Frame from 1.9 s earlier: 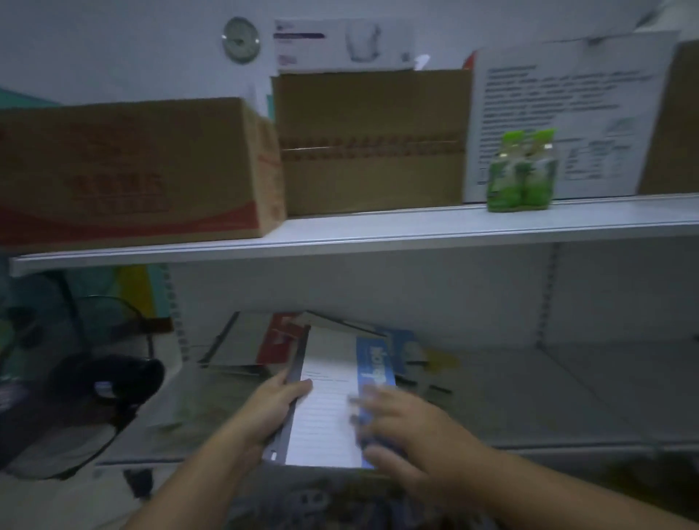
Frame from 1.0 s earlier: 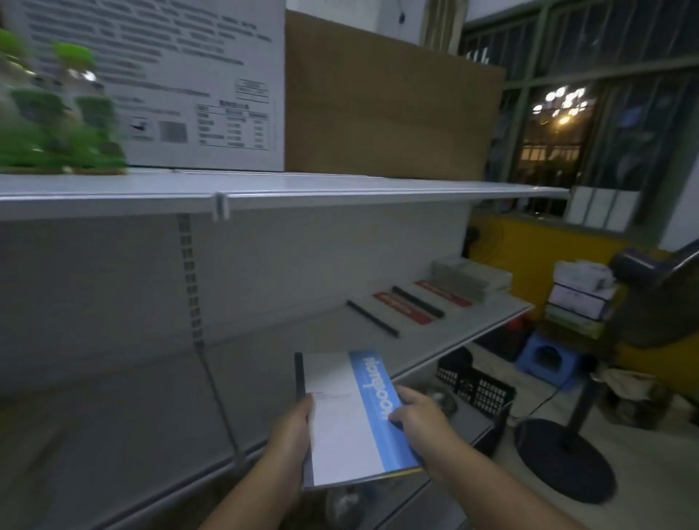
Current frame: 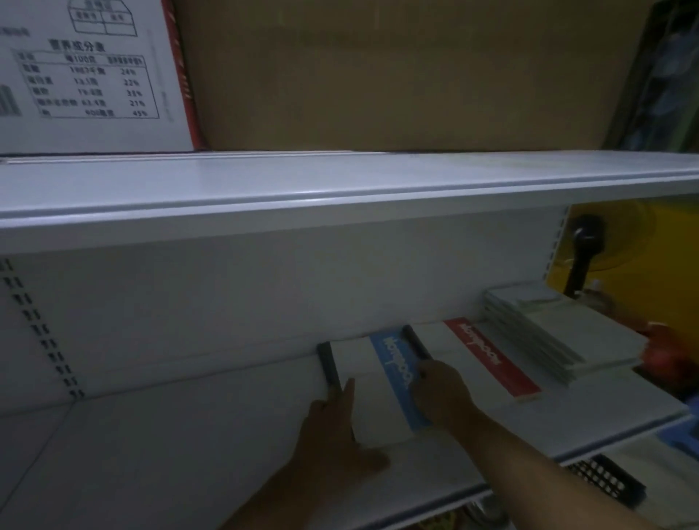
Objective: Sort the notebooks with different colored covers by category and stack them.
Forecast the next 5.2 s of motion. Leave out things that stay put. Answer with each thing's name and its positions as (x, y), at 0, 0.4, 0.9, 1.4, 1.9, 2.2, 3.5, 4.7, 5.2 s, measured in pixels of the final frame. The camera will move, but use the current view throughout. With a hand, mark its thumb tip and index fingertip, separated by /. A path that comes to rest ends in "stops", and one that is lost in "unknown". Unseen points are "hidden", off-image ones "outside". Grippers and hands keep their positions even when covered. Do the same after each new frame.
left hand: (392, 454)/(349, 371) (381, 437)/(350, 394) (387, 440)/(354, 402) outside unknown
right hand: (418, 379)/(417, 374) (409, 387)/(409, 389) (384, 397)/(397, 392) outside/(145, 469) unknown

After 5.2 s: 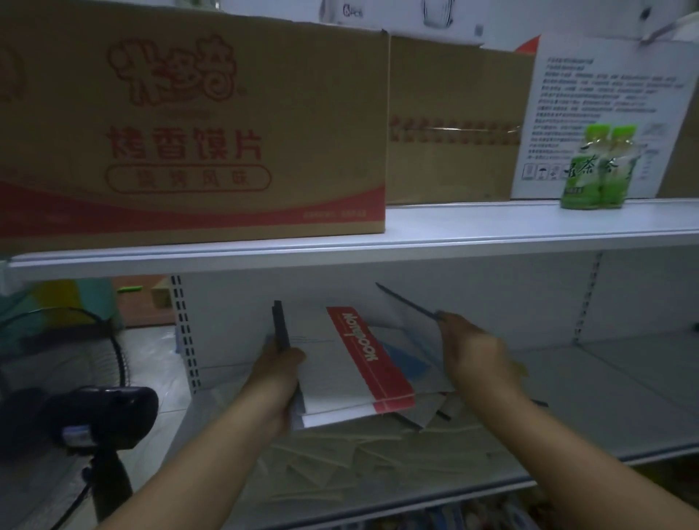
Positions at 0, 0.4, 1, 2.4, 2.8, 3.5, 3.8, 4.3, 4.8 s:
white notebook with red stripe: (339, 420) (385, 462) outside hidden hidden hidden hidden hidden hidden
white notebook with red stripe: (347, 361) (386, 457) outside outside hidden hidden hidden hidden hidden
white notebook with blue stripe: (421, 322) (422, 372) outside outside outside outside stops
left hand: (305, 349)/(310, 333) (390, 374)/(395, 358) outside outside outside outside outside/(692, 320) outside/(654, 476) (480, 438)/(424, 416)
right hand: (448, 330)/(438, 317) (392, 432)/(397, 426) outside outside outside outside outside outside/(664, 456) (459, 362)/(440, 355)

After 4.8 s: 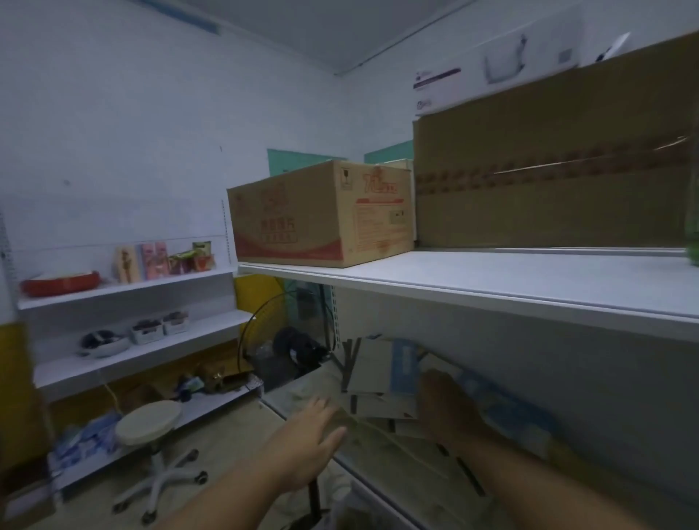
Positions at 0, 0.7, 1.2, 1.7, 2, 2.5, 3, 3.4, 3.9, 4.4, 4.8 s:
white notebook with blue stripe: (382, 366) (359, 344) (295, 366) (286, 388) (320, 405) (339, 408) outside hidden hidden hidden hidden
white notebook with yellow stripe: hidden hidden (349, 350) (299, 353) (319, 362) (353, 413) outside hidden hidden hidden hidden
white notebook with blue stripe: hidden hidden (376, 377) (376, 377) (392, 376) (322, 363) outside hidden hidden hidden hidden
left hand: (348, 423)/(342, 396) (315, 339)/(322, 344) (275, 361)/(282, 351) (294, 352)/(302, 352) (303, 348)/(308, 350) (360, 367)/(369, 369) outside unknown
right hand: (418, 393)/(417, 383) (379, 349)/(380, 343) (347, 370)/(349, 382) (293, 374)/(311, 354) (393, 392)/(403, 408) (353, 377)/(365, 388) outside unknown

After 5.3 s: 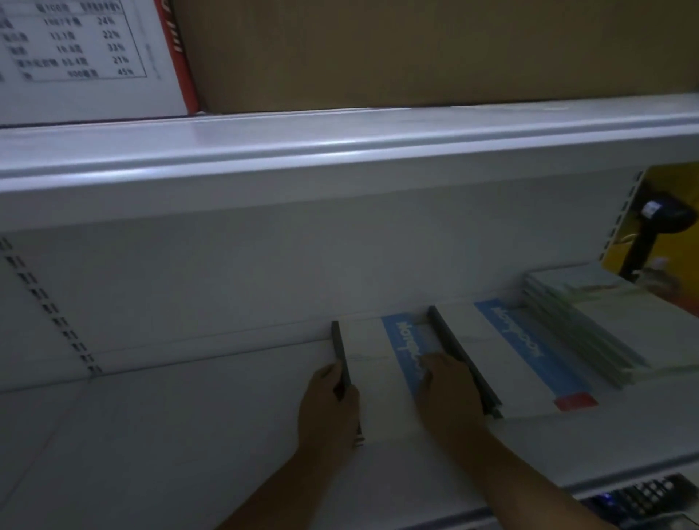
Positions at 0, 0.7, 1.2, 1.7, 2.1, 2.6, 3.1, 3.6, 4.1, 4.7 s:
white notebook with blue stripe: (388, 376) (408, 351) stops
left hand: (347, 384)/(343, 360) outside unknown
right hand: (431, 376)/(422, 360) outside outside outside outside outside unknown

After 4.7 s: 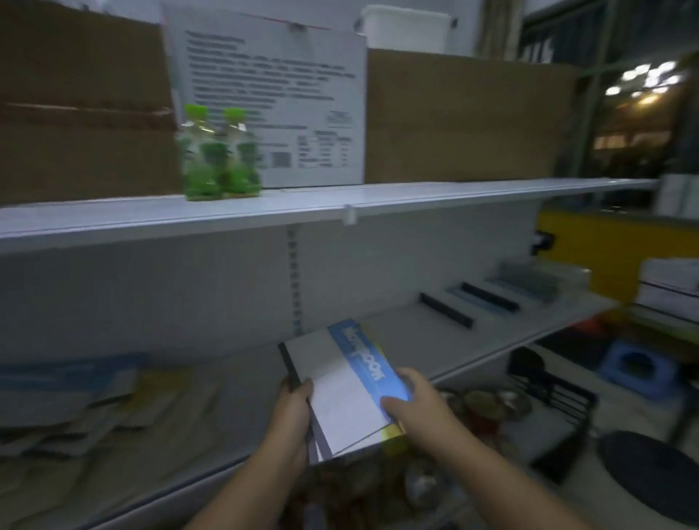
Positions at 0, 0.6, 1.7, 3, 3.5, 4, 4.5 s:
white notebook with yellow stripe: (377, 439) (503, 389) hidden hidden hidden hidden hidden
white notebook with blue stripe: (345, 388) (471, 340) (475, 300) (461, 300) stops
white notebook with blue stripe: hidden hidden hidden hidden (112, 380) (10, 388) outside
left hand: (309, 383)/(309, 371) (444, 327)/(443, 323) (506, 321)/(456, 301) (328, 352)/(287, 335) outside outside outside
right hand: (384, 398)/(387, 374) (498, 343)/(493, 325) (484, 298)/(480, 298) (396, 333)/(372, 320) (200, 526)/(147, 508) (5, 436)/(35, 431) outside

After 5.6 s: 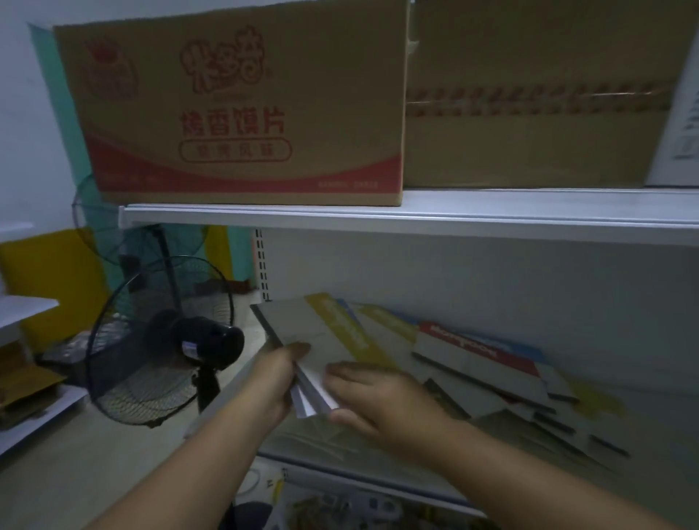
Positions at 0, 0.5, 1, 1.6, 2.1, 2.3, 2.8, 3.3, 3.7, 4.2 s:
white notebook with blue stripe: (303, 407) (273, 411) (434, 447) outside outside hidden hidden hidden hidden hidden
white notebook with yellow stripe: (322, 344) (321, 355) (425, 430) outside outside outside hidden hidden hidden hidden
white notebook with red stripe: (481, 361) (469, 354) (510, 350) outside hidden outside outside outside outside outside
left hand: (310, 345)/(312, 330) (295, 345)/(293, 326) (429, 339)/(434, 350) outside outside outside outside outside outside outside
right hand: (326, 409)/(323, 378) (443, 350)/(446, 373) (432, 326)/(431, 342) outside outside outside outside outside outside outside

